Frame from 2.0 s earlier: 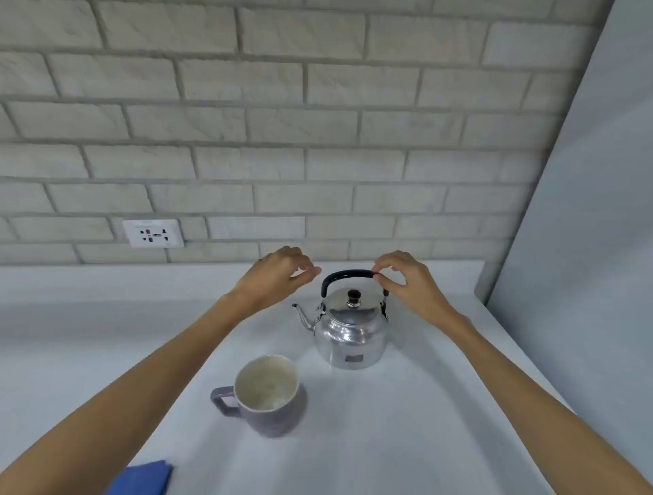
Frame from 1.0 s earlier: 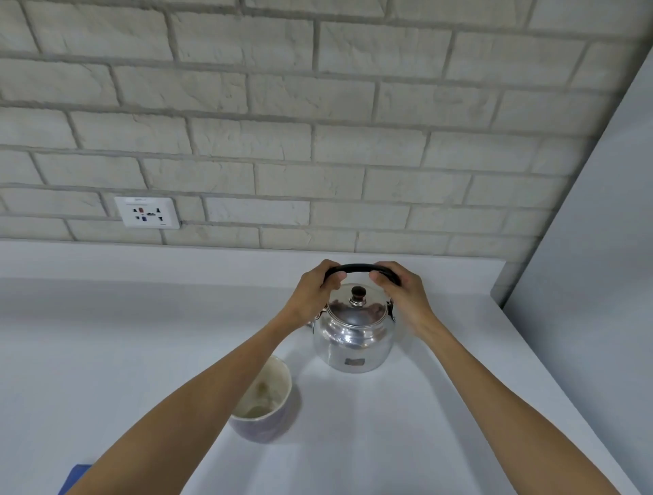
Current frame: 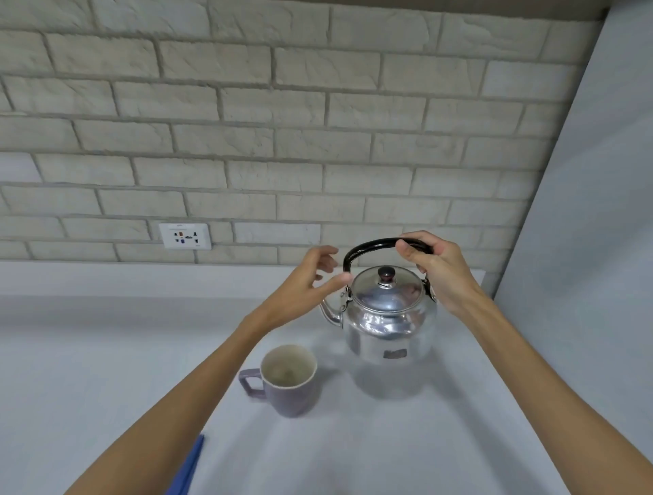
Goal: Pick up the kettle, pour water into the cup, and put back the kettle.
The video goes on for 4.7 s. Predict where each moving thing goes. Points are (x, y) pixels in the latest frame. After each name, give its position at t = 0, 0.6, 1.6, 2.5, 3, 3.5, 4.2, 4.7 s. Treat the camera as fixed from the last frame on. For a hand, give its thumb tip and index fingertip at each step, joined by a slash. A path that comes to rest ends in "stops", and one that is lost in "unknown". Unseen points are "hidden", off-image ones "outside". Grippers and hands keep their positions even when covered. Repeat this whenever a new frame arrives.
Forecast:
silver kettle with black handle: (388, 317) (386, 353) (398, 344) (400, 340) (403, 343) (408, 340) stops
left hand: (348, 274)/(339, 252) (292, 402)/(288, 331) (293, 403)/(287, 345) stops
right hand: (396, 243)/(396, 240) (369, 275)/(369, 268) (362, 280)/(361, 275) (355, 281)/(355, 277) (353, 285)/(355, 280) (356, 282)/(358, 277) (351, 280)/(353, 276) (349, 284)/(351, 280)

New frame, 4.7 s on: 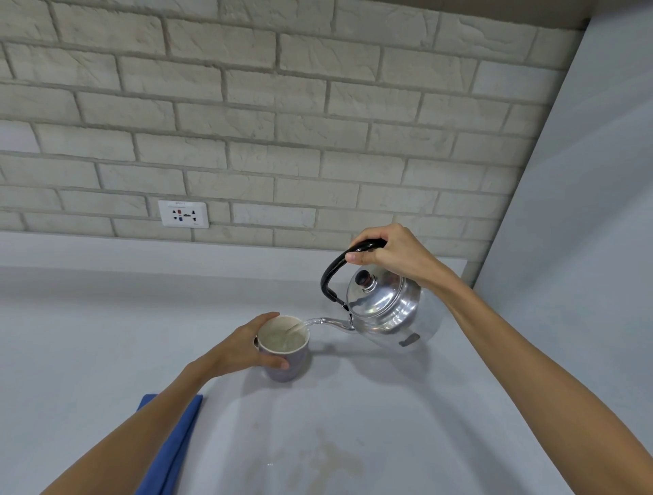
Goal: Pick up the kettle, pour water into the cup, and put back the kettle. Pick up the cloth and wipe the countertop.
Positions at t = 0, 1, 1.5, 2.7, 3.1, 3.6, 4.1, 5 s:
silver kettle with black handle: (393, 305) (354, 317) (342, 312) (338, 301) stops
folded blue cloth: (168, 454) (168, 454) (168, 454) (168, 454) (168, 454) (168, 454) (161, 460) (216, 432)
left hand: (289, 366)/(282, 315) (344, 258)/(345, 247) (332, 260)/(340, 258) (329, 250)/(330, 233) (299, 258)/(305, 244) (207, 376)/(220, 361) outside/(91, 468) (176, 486)/(171, 478)
right hand: (344, 257)/(346, 254) (367, 253)/(364, 251) (355, 260)/(353, 259) (360, 247)/(360, 231) (350, 255)/(344, 250) (255, 370)/(253, 372) (179, 409)/(196, 382) (211, 384)/(221, 377)

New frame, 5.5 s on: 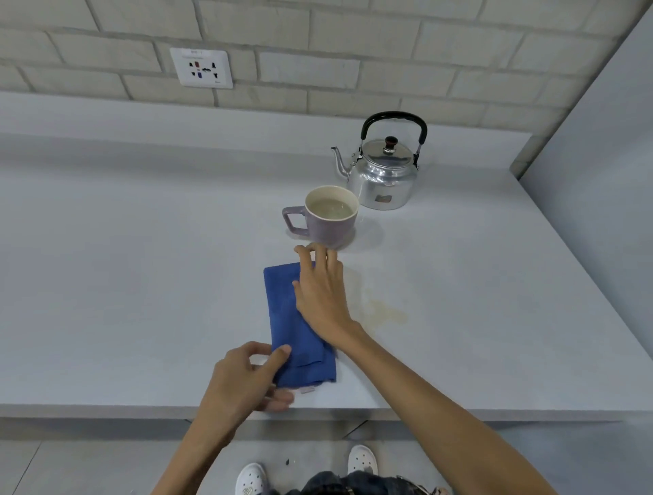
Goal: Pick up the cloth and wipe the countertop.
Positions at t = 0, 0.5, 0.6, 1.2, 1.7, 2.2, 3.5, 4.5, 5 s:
folded blue cloth: (299, 325) (295, 351) (307, 366) (337, 317) (399, 366) (381, 306) (297, 352) (264, 320) (230, 319)
left hand: (288, 345)/(281, 352) (247, 290)/(247, 274) (253, 292)/(254, 275) (275, 300)/(266, 273) (275, 301)/(267, 275) (275, 300)/(268, 275) (250, 283)/(258, 274) (227, 335)/(207, 312) (192, 349)/(175, 322)
right hand: (299, 280)/(298, 252) (264, 318)/(263, 289) (274, 331)/(269, 302) (309, 289)/(305, 263) (370, 335)/(362, 305) (355, 278)/(351, 252) (258, 324)/(251, 297) (231, 260)/(235, 251) (202, 257)/(203, 253)

